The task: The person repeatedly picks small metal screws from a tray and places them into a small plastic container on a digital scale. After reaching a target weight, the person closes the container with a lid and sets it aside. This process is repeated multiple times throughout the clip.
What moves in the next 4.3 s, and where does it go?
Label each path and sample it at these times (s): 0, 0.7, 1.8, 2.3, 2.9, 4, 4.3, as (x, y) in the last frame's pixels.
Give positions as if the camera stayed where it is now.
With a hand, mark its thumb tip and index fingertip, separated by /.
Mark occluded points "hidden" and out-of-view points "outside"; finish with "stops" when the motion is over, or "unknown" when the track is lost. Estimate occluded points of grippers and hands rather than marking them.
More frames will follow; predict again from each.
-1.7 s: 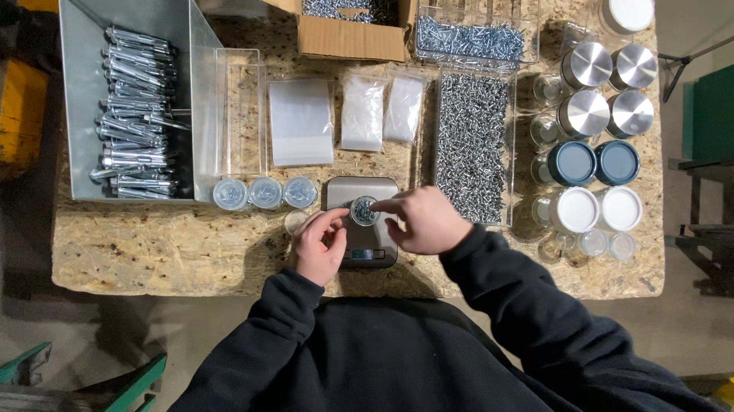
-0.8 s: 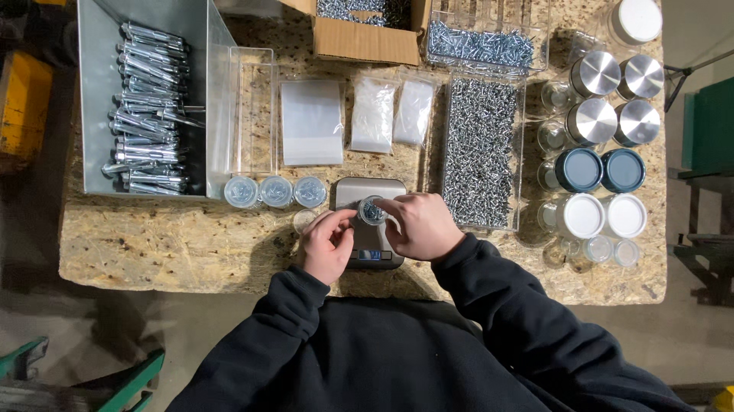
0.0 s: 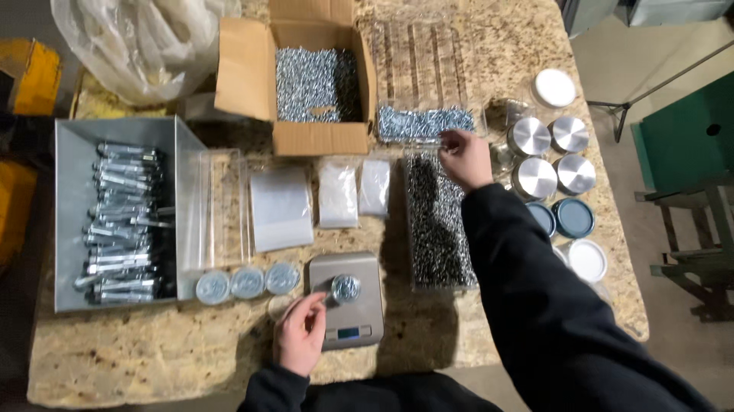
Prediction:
pinch of small metal screws: hidden hidden (448, 110) (455, 111) (464, 110) (466, 107) (458, 108)
left hand: (320, 310)/(324, 296) (317, 307)/(319, 290) (316, 307)/(320, 294) (313, 312)/(319, 295) (313, 316)/(320, 303) (312, 333)/(321, 322) (305, 336)/(314, 325)
right hand: (443, 150)/(438, 136) (436, 120)/(416, 114) (453, 110)/(452, 104) (457, 112)/(460, 107) (467, 113)/(470, 108) (467, 107)/(470, 102) (460, 109)/(461, 105)

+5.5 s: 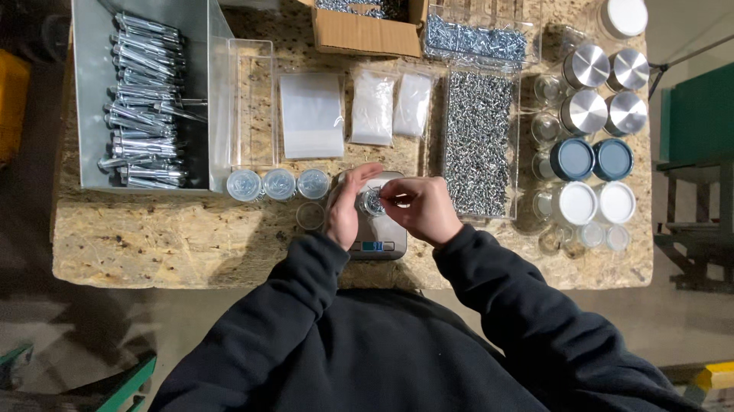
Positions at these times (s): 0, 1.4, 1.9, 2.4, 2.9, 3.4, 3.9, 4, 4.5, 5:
pinch of small metal screws: hidden hidden hidden hidden hidden (488, 8) (505, 30) (477, 77) (383, 198) (384, 197)
left hand: (347, 174)/(380, 165) (343, 201)/(366, 182) (330, 217)/(356, 199) (331, 224)/(349, 210) (325, 233)/(328, 217) (334, 226)/(340, 212) (332, 211)/(339, 199) (331, 215)/(339, 202) (336, 214)/(342, 201) (336, 221)/(342, 208)
right hand: (384, 206)/(381, 197) (410, 208)/(403, 200) (394, 219)/(386, 207) (474, 44)/(469, 35) (452, 39)/(448, 41) (491, 9)/(491, 7) (506, 30)/(512, 20) (480, 83)/(485, 71) (388, 206)/(382, 198) (390, 203)/(384, 200)

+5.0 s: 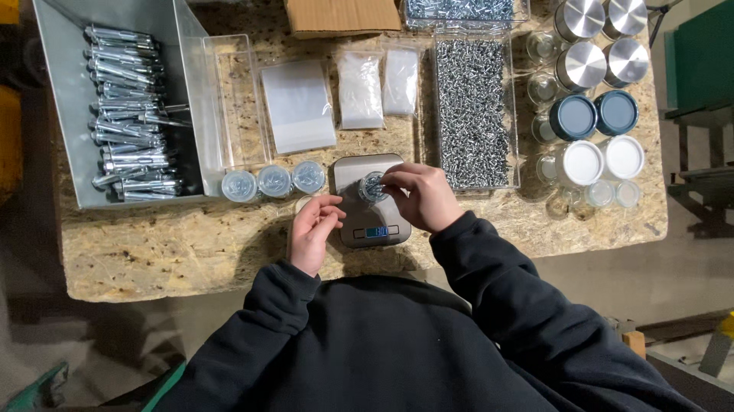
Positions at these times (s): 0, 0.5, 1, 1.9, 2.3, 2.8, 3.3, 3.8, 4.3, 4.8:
right hand: (386, 188)/(380, 186) (389, 187)/(384, 186) (386, 191)/(381, 190) (392, 184)/(382, 171) (392, 195)/(386, 188) (393, 196)/(384, 181) (391, 195)/(381, 188) (475, 8)/outside (461, 14)/(459, 14) outside

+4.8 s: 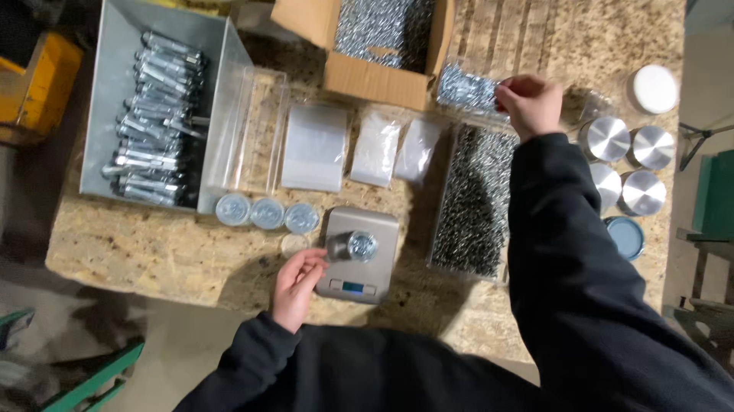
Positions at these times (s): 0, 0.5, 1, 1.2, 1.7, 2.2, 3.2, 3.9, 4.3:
small clear plastic container: (362, 246) (362, 246) (362, 246) (362, 246) (362, 246) (362, 246) (362, 246) (359, 270) (359, 281)
small translucent round lid: (294, 245) (294, 245) (294, 245) (294, 245) (294, 245) (294, 245) (299, 251) (311, 264) (354, 285)
pinch of small metal screws: (498, 90) (359, 244) hidden hidden hidden hidden hidden hidden hidden
left hand: (318, 267)/(325, 254) (317, 265)/(323, 253) (304, 269)/(312, 258) (306, 274)/(314, 261) (315, 277)/(324, 263) (311, 277)/(320, 264) (310, 264)/(291, 253) (314, 272)/(306, 247) (353, 302)/(353, 278)
right hand: (495, 88)/(498, 89) (362, 251)/(359, 245) (403, 264)/(397, 253) (403, 281)/(400, 269) (407, 292)/(405, 279) (398, 289)/(396, 278) (354, 262)/(371, 229) (345, 289)/(363, 248) (342, 300)/(359, 251)

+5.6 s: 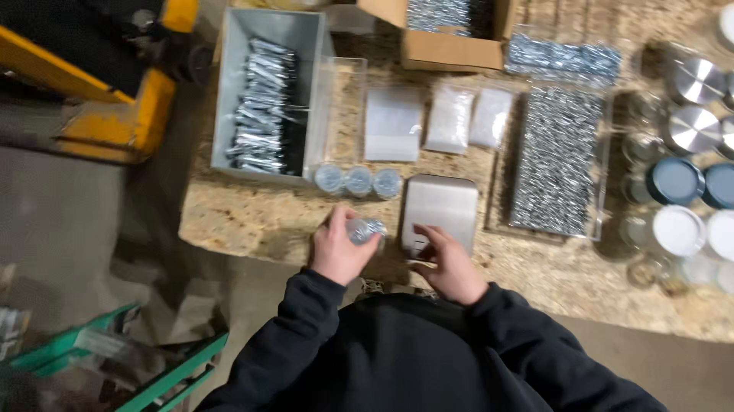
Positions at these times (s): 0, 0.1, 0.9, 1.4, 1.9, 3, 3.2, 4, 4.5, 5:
small clear plastic container: (366, 231) (344, 226) (326, 204) stops
small translucent round lid: (360, 231) (341, 221) (324, 203) stops
small clear plastic container: (690, 270) (690, 270) (694, 271) (697, 271) (688, 292) (453, 237) (473, 226) (443, 207) stops
small translucent round lid: (700, 270) (700, 270) (708, 270) (714, 270) (708, 288) (437, 223) (408, 215) (377, 230) hidden hidden
left hand: (376, 239)/(353, 219) (352, 233)/(329, 217) (388, 237)/(393, 222) (440, 244)/(445, 236) (440, 241)/(443, 235) (435, 199)/(444, 215) (396, 209)/(413, 208) (379, 238)/(381, 223) (409, 209)/(417, 195) (409, 194)/(416, 183)
right hand: (410, 268)/(410, 228) (422, 263)/(418, 235) (532, 267)/(535, 260) (649, 261)/(694, 280) (648, 284)/(671, 299) (440, 264)/(441, 235) (456, 249)/(460, 221) (436, 225)/(447, 190) (570, 113)/(584, 88) (590, 68)/(591, 60)

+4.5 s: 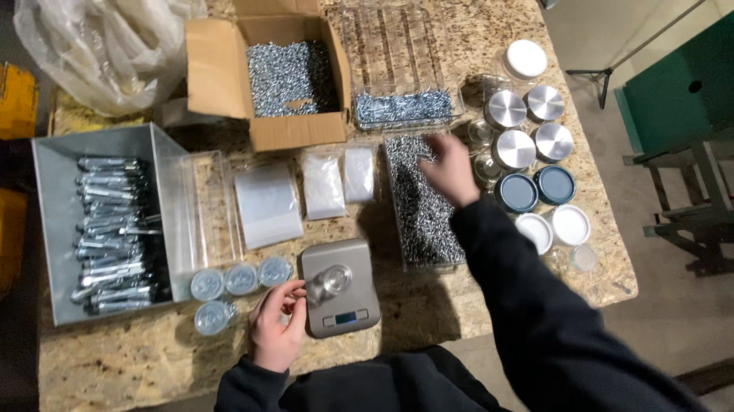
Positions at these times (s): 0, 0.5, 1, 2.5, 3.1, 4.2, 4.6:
left hand: (299, 300)/(303, 284) (296, 284)/(299, 271) (298, 279)/(302, 272) (304, 281)/(310, 276) stops
right hand: (419, 161)/(424, 138) (429, 112)/(429, 104) (436, 107)/(432, 104) (410, 110)/(425, 107) (436, 101)/(421, 99) (431, 98)/(427, 95) (428, 91)/(428, 88)

